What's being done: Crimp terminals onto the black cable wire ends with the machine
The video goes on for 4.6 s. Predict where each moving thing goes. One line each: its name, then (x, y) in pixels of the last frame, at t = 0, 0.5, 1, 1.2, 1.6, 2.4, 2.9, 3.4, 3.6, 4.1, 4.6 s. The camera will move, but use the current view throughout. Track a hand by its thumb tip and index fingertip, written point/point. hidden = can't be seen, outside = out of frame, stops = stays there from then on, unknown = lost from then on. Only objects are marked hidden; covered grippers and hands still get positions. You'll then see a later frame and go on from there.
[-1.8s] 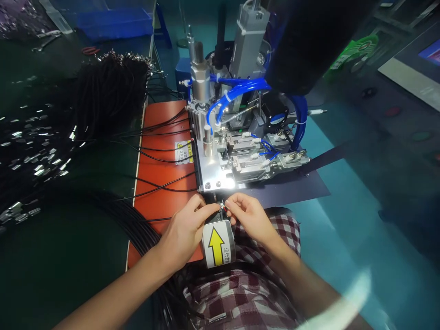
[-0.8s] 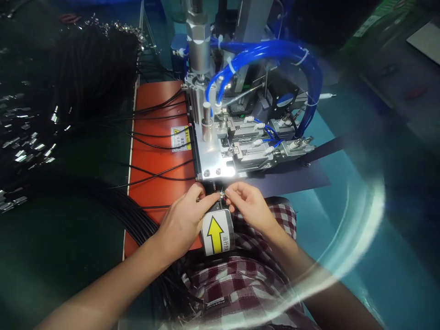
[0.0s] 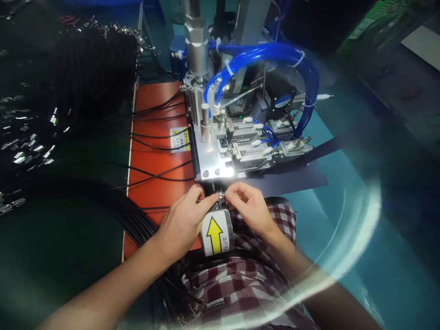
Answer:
left hand: (207, 205)/(219, 196) (207, 205)/(219, 195) (206, 205)/(218, 199) (206, 205)/(218, 198) (207, 205)/(218, 197) (205, 203)/(213, 198) (208, 203)/(215, 199) (206, 203)/(215, 196) (203, 206)/(213, 195) (195, 213)/(213, 198) (204, 207)/(218, 196)

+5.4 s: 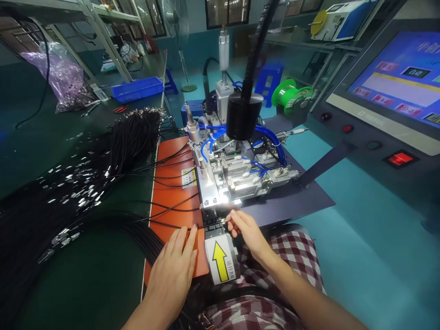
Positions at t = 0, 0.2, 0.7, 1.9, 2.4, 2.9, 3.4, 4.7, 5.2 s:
black cable with stripped wire ends: (159, 223) (162, 210) stops
black cable with stripped wire ends: hidden hidden (178, 273) (215, 242) stops
left hand: (192, 249)/(196, 228) (191, 251)/(197, 230) (180, 265)/(185, 278) (220, 237)/(224, 243) (216, 236)/(221, 241) (216, 236)/(219, 240) (220, 235)/(222, 235) (220, 235)/(220, 241) (221, 238)/(220, 242)
right hand: (230, 210)/(228, 221) (240, 210)/(236, 219) (252, 215)/(250, 223) (231, 230)/(233, 238) (225, 234)/(229, 237) (220, 236)/(222, 238) (220, 238)/(222, 244) (224, 233)/(227, 239) (224, 235)/(228, 242)

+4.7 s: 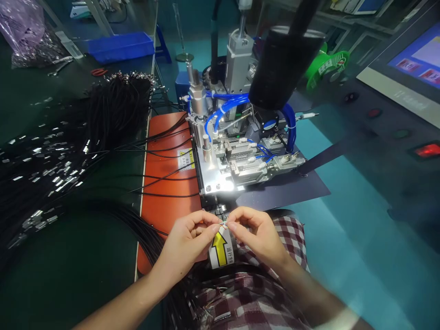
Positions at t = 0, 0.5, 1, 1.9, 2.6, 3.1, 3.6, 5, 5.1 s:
right hand: (227, 222)/(230, 229) (227, 224)/(231, 232) (227, 225)/(227, 230) (225, 229)/(228, 236) (224, 230)/(226, 231) (229, 223)/(231, 235) (229, 223)/(231, 231) (229, 233)/(229, 236) (227, 232)/(228, 236)

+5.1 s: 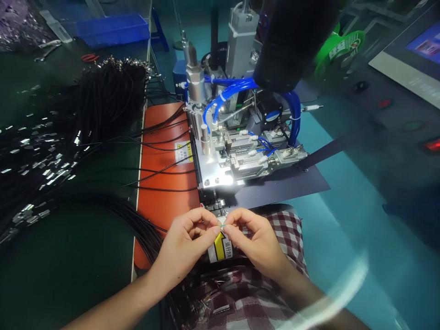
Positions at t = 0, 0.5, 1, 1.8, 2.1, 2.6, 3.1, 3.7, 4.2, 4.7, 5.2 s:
left hand: (225, 227)/(220, 231) (221, 223)/(216, 226) (219, 222)/(215, 223) (222, 222)/(218, 224) (221, 224)/(219, 225) (222, 225)/(223, 225) (222, 224)/(223, 226) (218, 231)/(227, 233) (218, 233)/(222, 230) (218, 225)/(216, 231) (218, 223)/(215, 225)
right hand: (225, 227)/(227, 231) (224, 228)/(223, 233) (224, 225)/(224, 231) (223, 223)/(225, 231) (223, 223)/(225, 231) (226, 224)/(227, 231) (226, 230)/(226, 236) (225, 235)/(223, 238) (225, 236)/(223, 242) (225, 233)/(224, 238) (224, 226)/(223, 231)

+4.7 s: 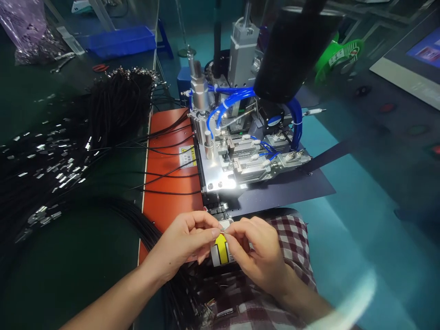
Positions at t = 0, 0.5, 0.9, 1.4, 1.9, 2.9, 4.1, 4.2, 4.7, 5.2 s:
left hand: (222, 228)/(220, 234) (222, 226)/(219, 228) (225, 226)/(218, 230) (226, 225)/(218, 232) (226, 225)/(218, 232) (222, 237)/(217, 239) (223, 224)/(216, 232) (222, 224)/(216, 232) (225, 226)/(220, 228) (223, 221)/(220, 226)
right hand: (229, 236)/(228, 241) (227, 229)/(227, 234) (227, 226)/(227, 232) (225, 226)/(227, 231) (224, 225)/(226, 230) (224, 233)/(227, 237) (224, 220)/(228, 229) (226, 222)/(226, 228) (223, 221)/(230, 231) (225, 223)/(232, 233)

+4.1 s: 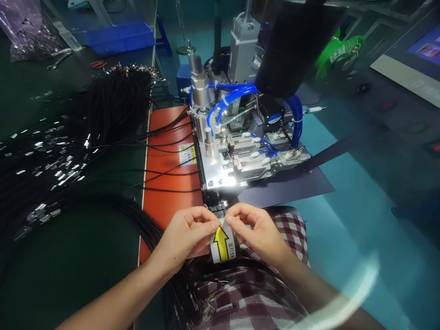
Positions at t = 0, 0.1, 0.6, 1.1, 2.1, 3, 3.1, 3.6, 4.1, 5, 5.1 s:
black cable with stripped wire ends: (216, 225) (216, 226) (217, 225) (217, 224) (165, 200) stops
left hand: (223, 221)/(216, 229) (222, 221)/(216, 229) (225, 223)/(220, 225) (223, 218)/(220, 223) (209, 211)/(222, 203) (212, 211)/(224, 203) (212, 211)/(224, 203) (212, 211)/(224, 202) stops
right hand: (224, 217)/(228, 226) (226, 219)/(226, 224) (223, 218)/(229, 228) (225, 220)/(231, 230) (230, 200)/(232, 204) (232, 202)/(233, 208) (231, 201)/(233, 207) (231, 200)/(233, 205) stops

